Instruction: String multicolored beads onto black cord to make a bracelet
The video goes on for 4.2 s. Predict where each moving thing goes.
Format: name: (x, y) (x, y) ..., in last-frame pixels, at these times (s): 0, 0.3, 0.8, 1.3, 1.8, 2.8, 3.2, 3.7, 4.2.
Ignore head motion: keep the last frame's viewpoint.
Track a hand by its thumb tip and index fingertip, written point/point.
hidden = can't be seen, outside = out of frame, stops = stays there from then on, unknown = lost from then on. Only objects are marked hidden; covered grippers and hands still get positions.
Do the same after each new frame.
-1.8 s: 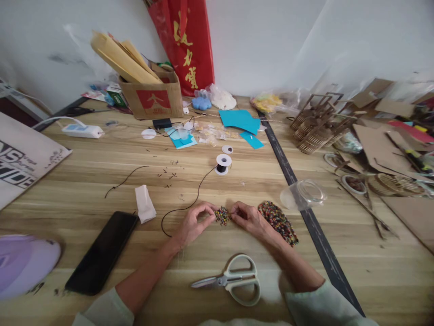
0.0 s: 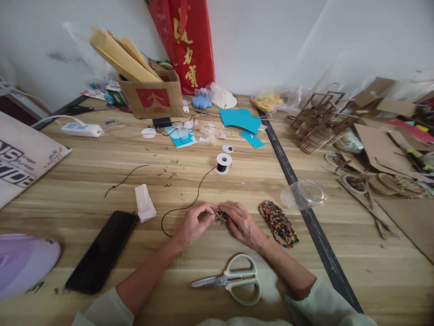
left hand: (213, 216)/(214, 219) (212, 214)/(212, 217) (213, 214)/(212, 217) (213, 214)/(212, 217) (216, 217)/(215, 221) (215, 217)/(215, 221) (217, 221)/(216, 224) (218, 223)/(218, 226) (217, 224)/(218, 227)
right hand: (230, 219)/(217, 210) (229, 219)/(219, 214) (223, 228)/(220, 227) (222, 227)/(219, 227) (223, 227)/(222, 229) (224, 233)/(222, 237) (225, 228)/(223, 229) stops

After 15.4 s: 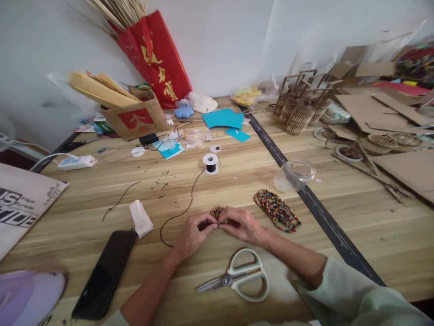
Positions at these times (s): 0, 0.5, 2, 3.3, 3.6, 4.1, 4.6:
black cord from spool: (180, 216) (179, 215) (170, 220) (176, 217) stops
left hand: (217, 225)/(217, 228) (212, 220)/(217, 220) (204, 212)/(202, 216) (214, 222)/(215, 225) stops

